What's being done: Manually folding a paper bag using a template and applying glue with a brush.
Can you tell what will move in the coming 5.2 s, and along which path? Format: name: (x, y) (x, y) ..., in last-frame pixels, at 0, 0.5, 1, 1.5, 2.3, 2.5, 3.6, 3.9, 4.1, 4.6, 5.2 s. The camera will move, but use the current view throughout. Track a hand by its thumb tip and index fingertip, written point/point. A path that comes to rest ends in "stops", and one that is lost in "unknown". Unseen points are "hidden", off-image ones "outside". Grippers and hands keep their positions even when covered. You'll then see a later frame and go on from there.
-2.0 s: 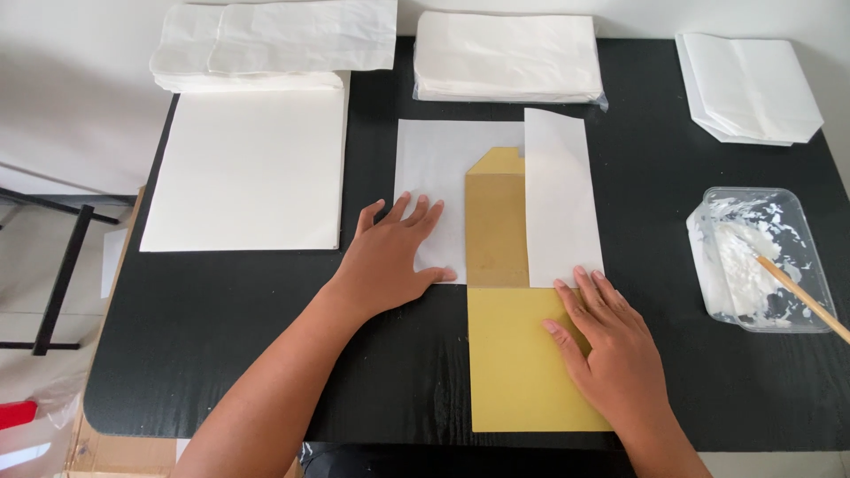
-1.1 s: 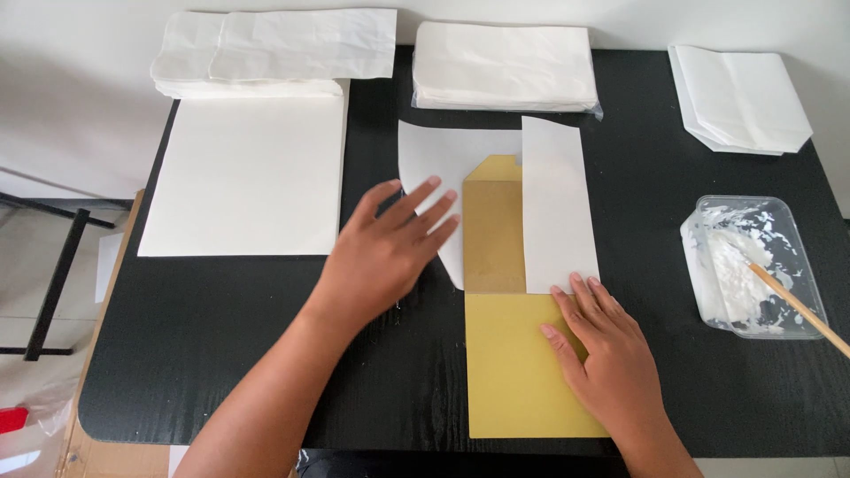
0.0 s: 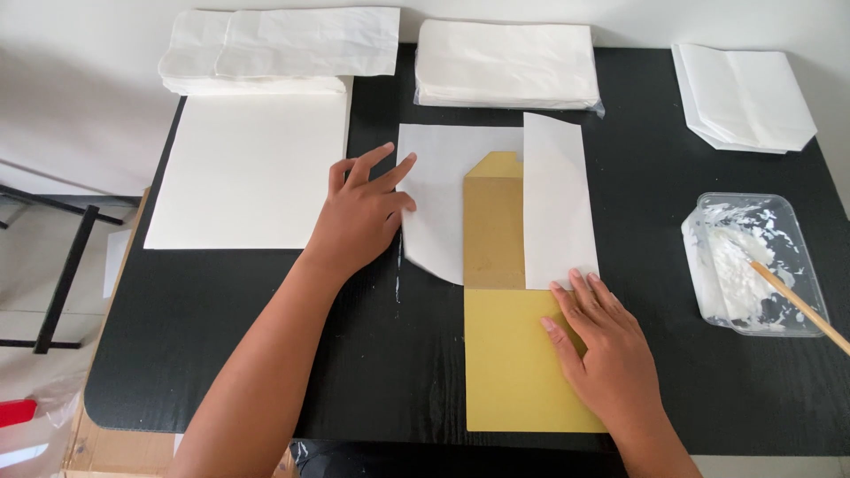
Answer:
white paper sheet: (494, 204) (530, 203) (537, 207) (535, 203) (537, 202) (539, 202) (533, 204) (527, 203) (523, 201) (511, 202) (521, 200)
left hand: (398, 204)/(407, 215) (482, 181)/(484, 196) (497, 185)/(517, 199) (467, 149)/(476, 176) (502, 170)/(517, 182) (514, 184)/(521, 185) (524, 302)/(494, 195) (470, 276)/(473, 225) (457, 267)/(445, 271) (442, 271)/(427, 252) (465, 273)/(462, 244)

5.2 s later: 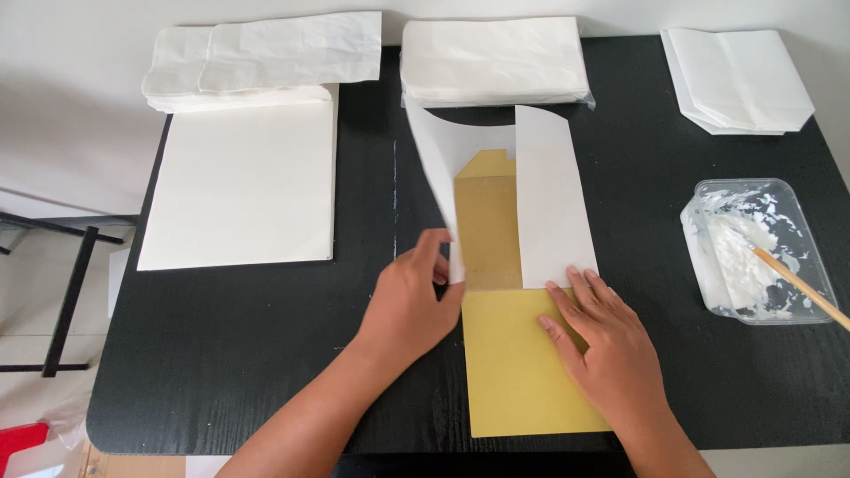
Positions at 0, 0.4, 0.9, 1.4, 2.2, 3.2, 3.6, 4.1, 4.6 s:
left hand: (459, 277)/(454, 248) (499, 288)/(503, 259) (515, 298)/(517, 269) (526, 316)/(525, 266) (534, 326)/(529, 267) (508, 179)/(504, 130) (516, 184)/(522, 128) (541, 212)/(546, 155) (580, 223)/(608, 181)

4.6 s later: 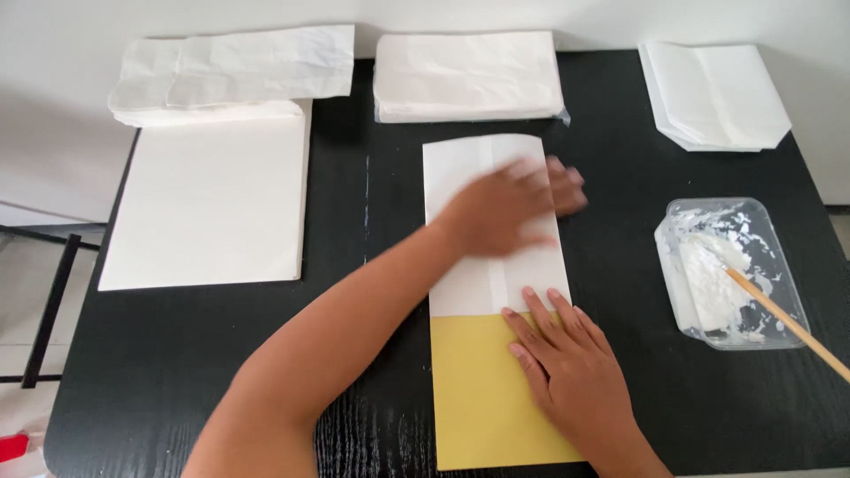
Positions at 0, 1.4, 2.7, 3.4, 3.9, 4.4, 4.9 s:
left hand: (553, 240)/(580, 198) (511, 366)/(508, 295) (508, 368)/(511, 300) (504, 367)/(505, 319) (506, 369)/(508, 299) (505, 365)/(497, 319) (509, 366)/(508, 296)
right hand: (517, 351)/(504, 310) (521, 348)/(510, 313) (412, 157)/(419, 134) (392, 273)/(414, 218) (382, 161)/(412, 135) (352, 276)/(349, 246) (366, 345)/(348, 351)

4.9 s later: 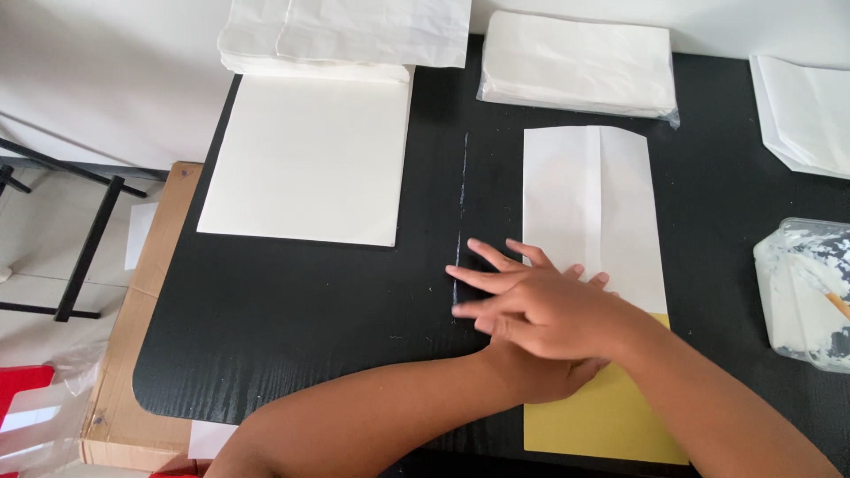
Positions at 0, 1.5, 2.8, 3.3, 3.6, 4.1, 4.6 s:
white paper sheet: (592, 215) (589, 213) (582, 214) (557, 213) (549, 223) (523, 218) (523, 218)
wooden glue brush: (839, 311) (839, 311) (839, 311) (839, 311) (839, 311) (839, 311) outside
left hand: (607, 359)/(610, 291) (607, 360)/(614, 294) (538, 226)/(592, 215) (429, 223)/(482, 226) (419, 240)/(473, 230) (427, 248)/(475, 237) (424, 249)/(466, 242)
right hand: (484, 320)/(455, 324) (535, 143)/(530, 115) (613, 261)/(586, 248) (790, 388)/outside outside (826, 430)/(839, 391) outside

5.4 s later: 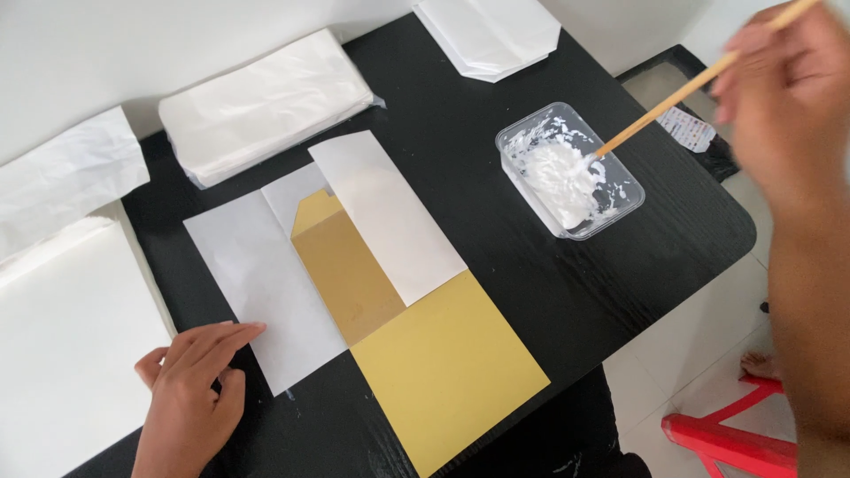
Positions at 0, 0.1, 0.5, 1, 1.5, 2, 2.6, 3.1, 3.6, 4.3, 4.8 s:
wooden glue brush: (691, 86) (678, 88) (702, 81) (701, 85) (697, 114) (709, 125) (540, 131) (351, 201) (292, 235) (297, 238) (294, 249)
left hand: (221, 376)/(262, 334) (224, 372)/(264, 336) (225, 372)/(266, 338) (232, 369)/(267, 336) (234, 369)/(269, 335) (229, 372)/(266, 334) (344, 410)/(327, 357) (388, 427)/(343, 350) (402, 416)/(349, 349) (411, 417)/(354, 351) (412, 417)/(356, 351)
right hand: (756, 17)/(739, 45) (719, 35)/(707, 60) (730, 47)/(711, 68) (683, 94)/(664, 102) (673, 120)/(659, 125) (679, 129)/(668, 134) (604, 100)/(599, 119) (327, 152)/(340, 165) (232, 237)/(260, 242) (239, 248)/(264, 254) (232, 254)/(263, 253)

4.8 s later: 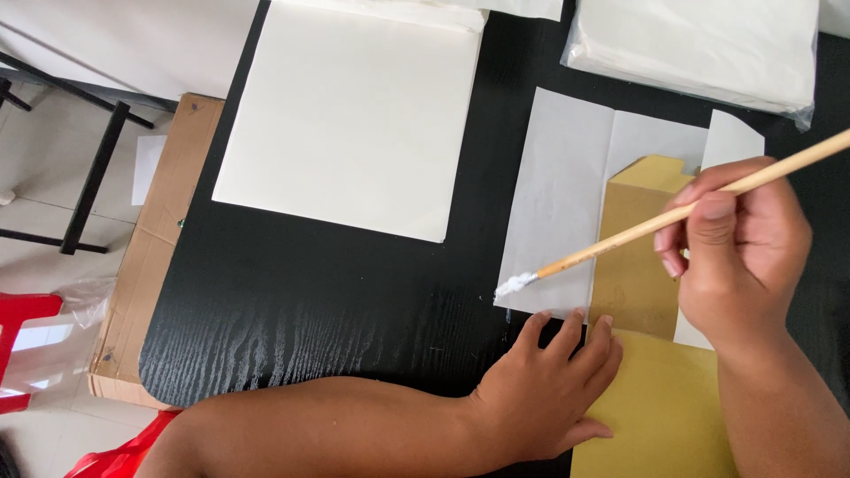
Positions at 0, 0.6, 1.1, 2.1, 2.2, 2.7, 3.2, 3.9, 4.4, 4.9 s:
wooden glue brush: (680, 214) (683, 222) (686, 222) (687, 235) (689, 240) (687, 201) (677, 142) (665, 127) (669, 123) (689, 153)
right hand: (710, 191)/(692, 205) (693, 220)/(677, 224) (703, 221)/(685, 218) (694, 236)/(677, 236) (696, 245)/(675, 242) (688, 191)/(672, 202) (661, 131)/(655, 155) (664, 94)/(657, 125) (657, 104)/(650, 130) (735, 121)/(727, 134)

